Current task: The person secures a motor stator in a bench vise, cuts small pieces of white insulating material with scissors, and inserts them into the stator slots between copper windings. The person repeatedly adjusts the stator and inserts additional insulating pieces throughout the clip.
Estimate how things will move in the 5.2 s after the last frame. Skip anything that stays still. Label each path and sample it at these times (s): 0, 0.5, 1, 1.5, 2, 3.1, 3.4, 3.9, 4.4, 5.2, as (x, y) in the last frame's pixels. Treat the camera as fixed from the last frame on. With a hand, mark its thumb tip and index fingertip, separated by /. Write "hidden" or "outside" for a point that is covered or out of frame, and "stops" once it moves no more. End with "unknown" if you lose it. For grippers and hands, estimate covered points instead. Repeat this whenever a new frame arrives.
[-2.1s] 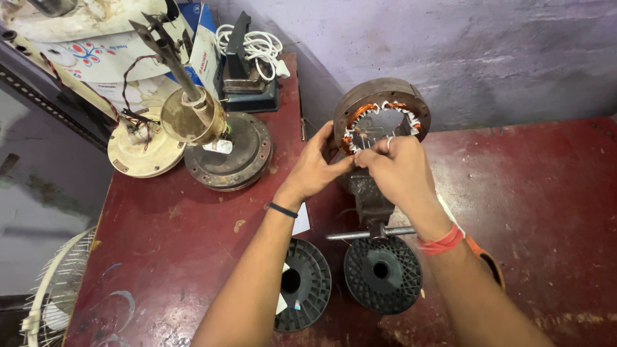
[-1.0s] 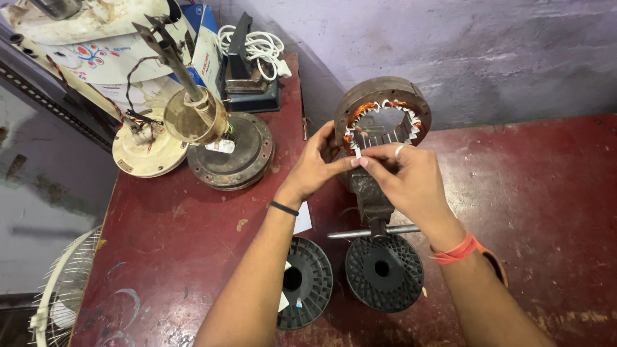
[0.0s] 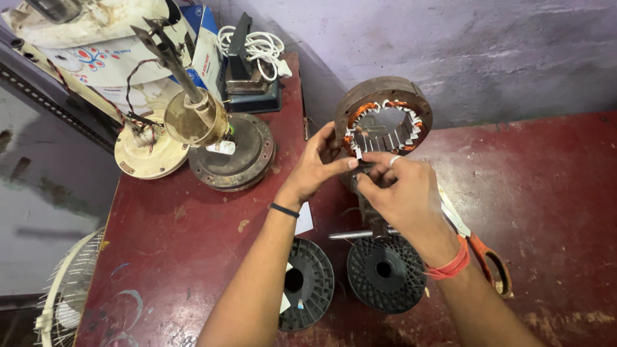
small white insulating strip: (359, 153) (358, 152) (359, 152) (385, 158) (375, 155) (366, 154) (365, 154) (358, 150) stops
left hand: (355, 164)/(353, 126) (356, 161)/(353, 124) (360, 168)/(356, 124) (372, 162)/(357, 130) (361, 154)/(354, 131) (362, 157)/(354, 122) (362, 159)/(354, 122) (361, 160)/(356, 126) (359, 156)/(353, 122) (348, 156)/(353, 123)
right hand: (363, 177)/(366, 157) (361, 179)/(366, 157) (361, 162)/(364, 160) (398, 164)/(395, 168) (386, 161)/(387, 168) (377, 155)/(376, 166) (374, 155)/(374, 165) (365, 150)/(363, 161) (366, 156)/(364, 151) (367, 155)/(367, 139)

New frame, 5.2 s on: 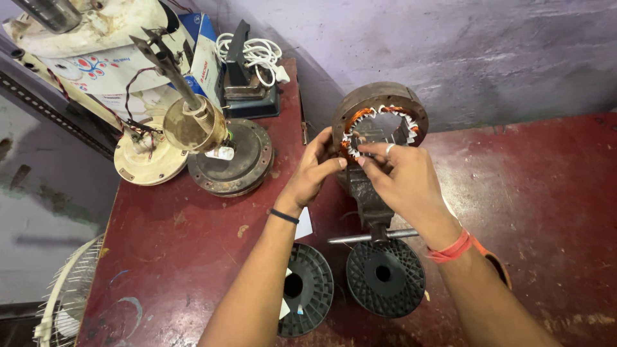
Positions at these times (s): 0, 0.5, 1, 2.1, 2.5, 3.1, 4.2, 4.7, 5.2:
black wire spool with white labels: (303, 289) (303, 289) (303, 289) (303, 289) (303, 289) (303, 289) (303, 289) (303, 289) (296, 304)
left hand: (345, 162)/(349, 129) (347, 162)/(350, 132) (349, 161)/(348, 131) (348, 161)/(349, 133) (347, 161)/(348, 130) (350, 164)/(351, 132) (338, 154)/(341, 121) (312, 146)/(315, 118) (312, 257)/(299, 255)
right hand: (363, 161)/(362, 145) (359, 160)/(363, 138) (362, 161)/(361, 136) (358, 158)/(362, 136) (359, 160)/(361, 134) (361, 154)/(360, 139) (392, 195)/(390, 177) (443, 260)/(438, 248) (420, 275)/(414, 270)

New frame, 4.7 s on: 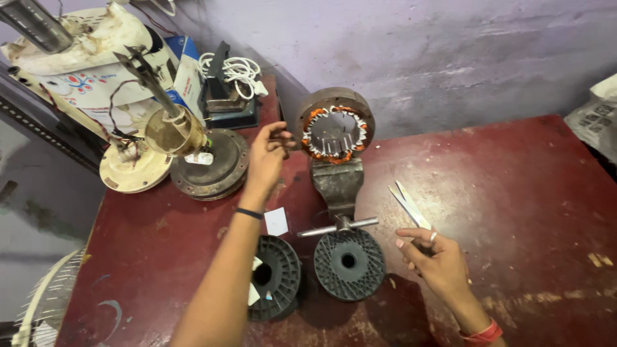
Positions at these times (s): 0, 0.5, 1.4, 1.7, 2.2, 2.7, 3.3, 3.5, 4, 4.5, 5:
motor stator with copper windings: (335, 126) (335, 126) (335, 126) (335, 126) (343, 120) (345, 145) stops
metal bench vise: (338, 186) (338, 186) (338, 186) (346, 182) (345, 174) (345, 190) (345, 197) (345, 197) (345, 199) (346, 197) (343, 193)
black wire spool with white labels: (270, 277) (269, 286) (202, 301) stops
black lattice-top spool: (349, 263) (358, 263) (354, 260) (355, 264) (362, 268) (459, 219) (471, 201) stops
left hand: (284, 146)/(287, 123) (284, 242)/(274, 244) (356, 215)/(295, 197) (372, 188)/(302, 148) (366, 174)/(321, 150) (366, 189)/(325, 167) (321, 233)/(308, 219) (317, 234)/(312, 235) (318, 232)/(312, 218) (338, 242)/(325, 215) (363, 196)/(316, 164)
right hand: (401, 244)/(398, 234) (381, 258)/(379, 256) (372, 251)/(367, 244) (368, 250)/(369, 240) (372, 247)/(367, 244) (485, 207)/(476, 201) (511, 203)/(532, 203) (464, 205)/(468, 209) (373, 225)/(369, 225) (402, 213)/(403, 213) (432, 184)/(400, 184)

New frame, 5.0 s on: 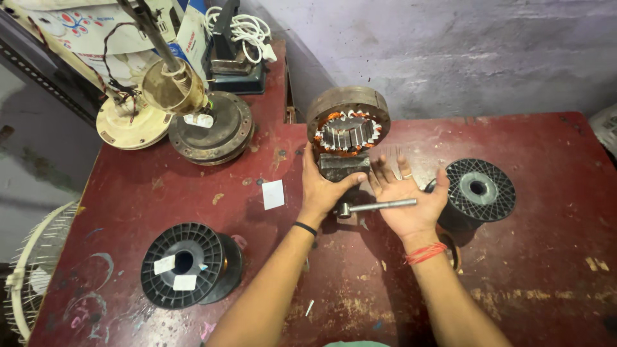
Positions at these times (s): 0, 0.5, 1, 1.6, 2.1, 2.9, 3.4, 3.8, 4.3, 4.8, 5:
metal bench vise: (344, 170) (346, 167) (350, 176) (342, 172) (347, 173) (343, 177) (347, 179) (341, 180) stops
left hand: (365, 175)/(319, 135) (365, 167)/(329, 134) (371, 170)/(324, 149) (356, 176)/(324, 147) (346, 219)/(326, 194) (360, 209)/(355, 196) (368, 199)/(359, 199) (311, 194)/(320, 197) (289, 171)/(295, 194) (292, 170)/(296, 193) (306, 189)/(309, 194)
right hand: (440, 170)/(405, 166) (444, 154)/(389, 136) (426, 127)/(370, 124) (399, 147)/(378, 143) (354, 202)/(360, 192) (358, 193)/(364, 188) (341, 128)/(353, 85) (355, 122)/(358, 102) stops

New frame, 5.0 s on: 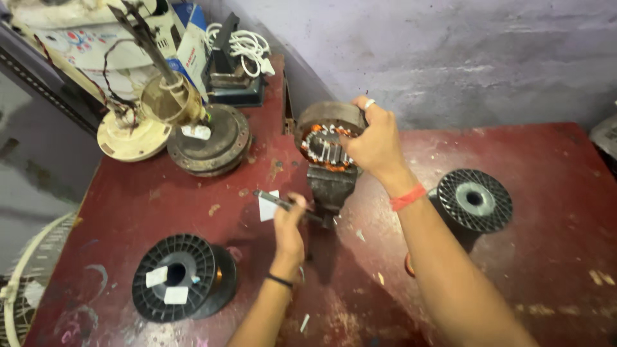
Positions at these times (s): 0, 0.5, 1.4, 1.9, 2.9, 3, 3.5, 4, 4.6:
motor stator with copper windings: (331, 137) (339, 127) (339, 126) (337, 122) (345, 123) (342, 123) (345, 125) (352, 123) (348, 127)
metal bench vise: (331, 188) (332, 181) (329, 184) (331, 182) (304, 187) stops
left hand: (297, 198)/(300, 202) (307, 200)/(306, 198) (295, 199)/(294, 192) (260, 185)/(252, 178) (283, 155)/(272, 155) (288, 154)/(277, 144) (263, 123)/(255, 103) (326, 179)/(314, 115) (301, 127)/(311, 105)
right hand: (344, 129)/(346, 113) (336, 121)/(348, 107) (342, 129)/(350, 108) (340, 126)/(347, 105) (345, 121)/(346, 96) (344, 123)/(344, 96) (344, 123)/(341, 99) (344, 121)/(346, 95) (339, 134)/(362, 102)

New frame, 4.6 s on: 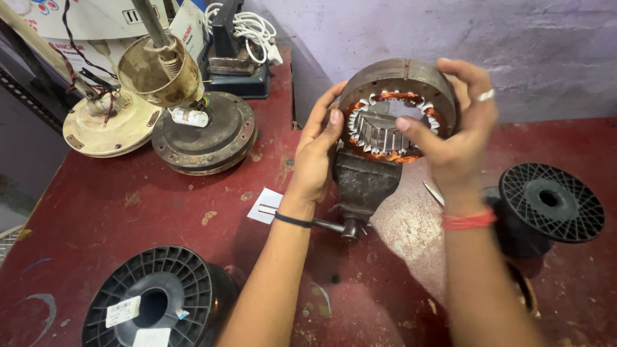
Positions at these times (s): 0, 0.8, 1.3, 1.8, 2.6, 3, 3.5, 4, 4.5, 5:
motor stator with copper windings: (397, 112) (395, 110) (392, 109) (393, 109) (388, 107) (393, 102) (387, 105) (390, 104) (389, 108) (378, 105)
left hand: (338, 108)/(348, 83) (335, 127)/(353, 108) (329, 105)/(351, 85) (357, 134)/(351, 87) (356, 85)/(371, 77) (364, 78)/(374, 78) (366, 78)/(376, 78) (364, 78)/(375, 79) (363, 83)/(375, 81) (349, 82)/(360, 75)
right hand: (397, 115)/(437, 66) (414, 107)/(418, 83) (410, 104)/(413, 78) (413, 105)/(415, 75) (401, 100)/(407, 69) (406, 96)/(411, 66) (434, 131)/(448, 100) (329, 249)/(325, 226) (326, 243)/(330, 231) (338, 247)/(341, 234)

